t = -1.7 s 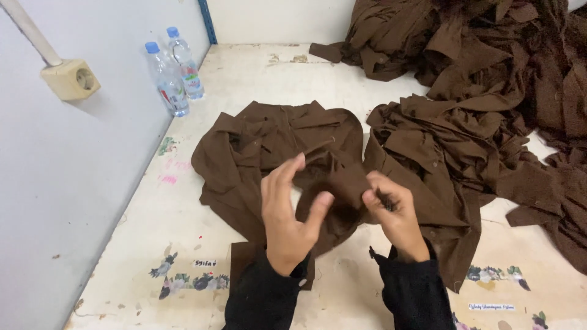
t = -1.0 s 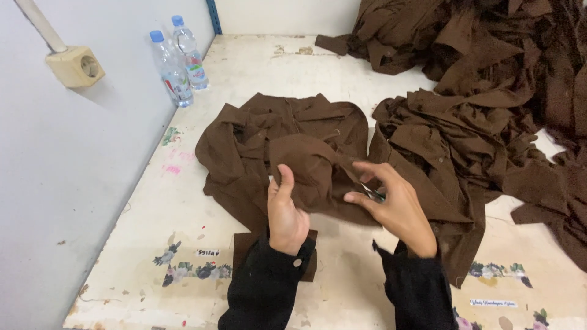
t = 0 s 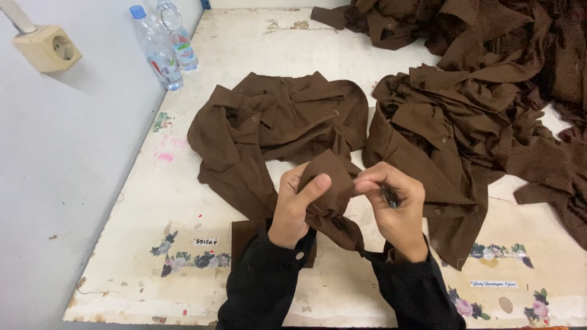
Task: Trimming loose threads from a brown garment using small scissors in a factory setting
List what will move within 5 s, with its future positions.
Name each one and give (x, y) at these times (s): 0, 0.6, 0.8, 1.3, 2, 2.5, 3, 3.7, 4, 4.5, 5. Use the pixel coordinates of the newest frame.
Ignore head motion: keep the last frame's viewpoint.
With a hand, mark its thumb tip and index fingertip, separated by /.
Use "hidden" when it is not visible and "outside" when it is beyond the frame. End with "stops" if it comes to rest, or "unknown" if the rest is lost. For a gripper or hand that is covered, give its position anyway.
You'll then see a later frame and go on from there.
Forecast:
brown button-up shirt: (283, 145) (284, 145) (285, 144) (280, 143) (271, 144) (277, 143) (285, 152) (282, 154) (283, 152) (285, 155) (287, 156)
small black and teal thread scissors: (390, 195) (374, 185) (367, 175) (393, 169) (382, 176) (427, 177) (375, 159) (379, 203) (393, 198) (403, 193) (384, 193)
left hand: (325, 174)/(320, 190) (307, 158)/(315, 147) (308, 162)/(280, 126) (277, 158)/(241, 119) (320, 162)/(323, 162) (327, 178)/(324, 164) (338, 193)/(346, 190) (341, 186)/(340, 198) (356, 187)/(344, 160) (349, 189)/(352, 192) (351, 190)/(353, 199)
right hand: (354, 179)/(352, 184) (339, 188)/(347, 151) (347, 174)/(344, 166) (357, 174)/(362, 154) (362, 172)/(346, 156) (394, 160)/(388, 174) (350, 150)/(353, 157) (336, 189)/(341, 177) (354, 181)/(353, 190) (379, 181)/(376, 166) (358, 189)/(356, 180)

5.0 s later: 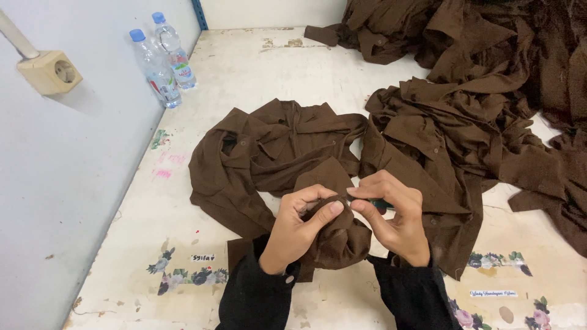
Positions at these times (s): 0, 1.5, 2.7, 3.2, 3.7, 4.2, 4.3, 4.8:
small black and teal thread scissors: (374, 204) (384, 202) (368, 207) (365, 205) (349, 199) (349, 175) (344, 185) (399, 179)
left hand: (343, 201)/(345, 210) (335, 197)/(334, 210) (340, 206)/(329, 224) (332, 202)/(324, 219) (329, 199)/(322, 220) (314, 202)/(321, 225) (306, 198)/(309, 213) (302, 194)/(303, 200)
right hand: (349, 200)/(347, 191) (356, 196)/(366, 180) (352, 204)/(355, 199) (351, 205)/(359, 197) (348, 199)/(350, 196) (334, 179)/(329, 166) (327, 188)/(324, 182) (371, 177)/(369, 176)

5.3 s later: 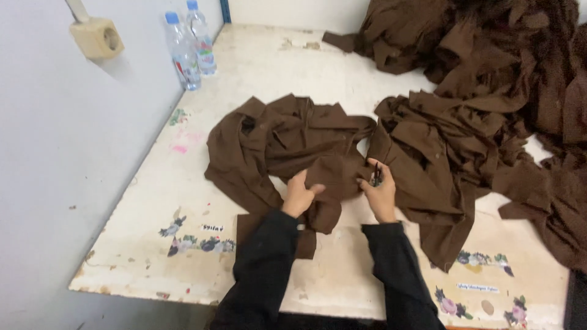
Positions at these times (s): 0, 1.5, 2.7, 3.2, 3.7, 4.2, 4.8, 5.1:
small black and teal thread scissors: (376, 176) (348, 195) (351, 201) (350, 200) (348, 203) (340, 203) (352, 200) (384, 200)
left hand: (324, 185)/(319, 170) (321, 194)/(326, 191) (334, 193)/(338, 181) (332, 200)/(329, 196) (330, 202)/(327, 199) (327, 197)/(321, 198) (329, 210)/(332, 201) (262, 245)/(228, 231)
right hand: (358, 182)/(366, 162) (333, 190)/(336, 190) (334, 196)/(336, 194) (333, 198)/(335, 198) (332, 199)/(333, 195) (330, 201)/(332, 195) (343, 195)/(345, 189) (378, 189)/(372, 186)

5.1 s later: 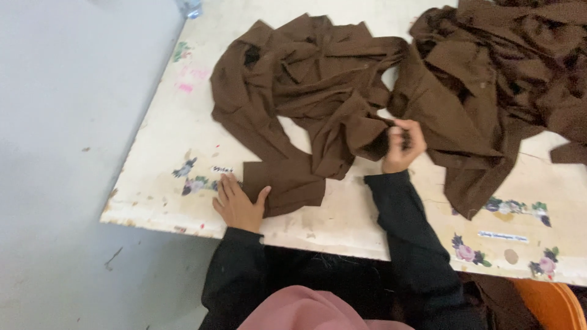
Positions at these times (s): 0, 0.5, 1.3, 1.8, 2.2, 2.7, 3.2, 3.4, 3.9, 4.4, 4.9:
brown button-up shirt: (307, 99) (291, 98) (302, 64) (303, 65) (306, 72) (306, 68) (307, 71) (308, 66) (305, 68) (303, 69) (305, 73)
small black and teal thread scissors: (405, 140) (375, 126) (424, 74) (395, 103) (446, 117) (390, 108) (404, 91) (410, 84) (446, 103) (414, 106) (401, 106)
left hand: (270, 186)/(234, 172) (321, 131)/(326, 112) (341, 74)/(333, 56) (355, 96)/(353, 67) (353, 102)/(347, 75) (358, 94)/(363, 107) (358, 99)/(347, 106) (356, 96)/(362, 75) (317, 94)/(303, 70) (362, 120)/(359, 91) (360, 122)/(359, 100)
right hand: (399, 126)/(393, 123) (351, 117)/(345, 104) (395, 65)/(405, 49) (357, 86)/(373, 67) (415, 94)/(406, 113) (374, 72)/(378, 73) (481, 94)/(440, 117) (385, 72)/(406, 40) (412, 91)/(415, 81) (374, 85)/(387, 68) (388, 83)/(383, 85)

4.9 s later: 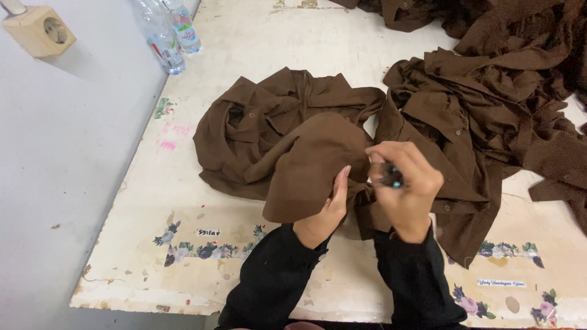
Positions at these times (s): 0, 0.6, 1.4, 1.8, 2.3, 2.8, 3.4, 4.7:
small black and teal thread scissors: (390, 177) (415, 182) (407, 195) (419, 164) (402, 173) (419, 157) (404, 172) (408, 168)
left hand: (347, 183)/(345, 164) (346, 173)/(335, 153) (341, 162)/(335, 206) (347, 169)/(336, 198) (350, 176)/(350, 162) (348, 182)/(349, 169) (350, 178)/(345, 189) (290, 135)/(307, 122)
right hand: (374, 154)/(369, 156) (380, 164)/(381, 154) (385, 175)/(374, 188) (410, 134)/(401, 144) (366, 150)/(370, 153) (412, 130)/(413, 139) (377, 147)/(373, 158) (372, 163)/(375, 156)

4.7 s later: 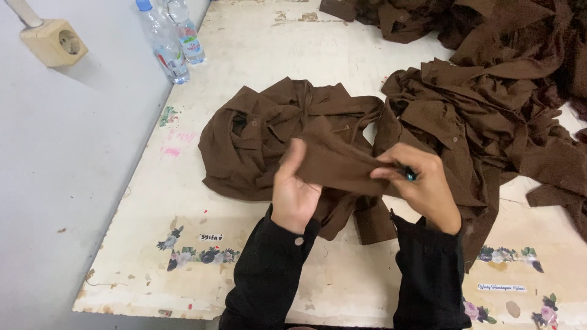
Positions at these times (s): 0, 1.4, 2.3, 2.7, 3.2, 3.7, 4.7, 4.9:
brown button-up shirt: (293, 150) (292, 148) (291, 147) (290, 147) (290, 149) (286, 152) (280, 153) (281, 154)
small black and teal thread scissors: (406, 172) (409, 251) (361, 189) (385, 197) (418, 167) (409, 184) (416, 206) (377, 180)
left hand: (292, 141)/(309, 130) (356, 180)/(355, 158) (357, 198)/(366, 175) (345, 197)/(360, 172) (351, 178)/(351, 182) (307, 152)/(321, 162) (294, 144)/(311, 140) (299, 142)/(306, 136)
right hand: (372, 168)/(375, 161) (364, 242)/(359, 229) (350, 191)/(349, 186) (369, 172)/(366, 163) (385, 161)/(378, 169) (362, 171)/(375, 151) (449, 200)/(415, 207) (337, 173)/(356, 183)

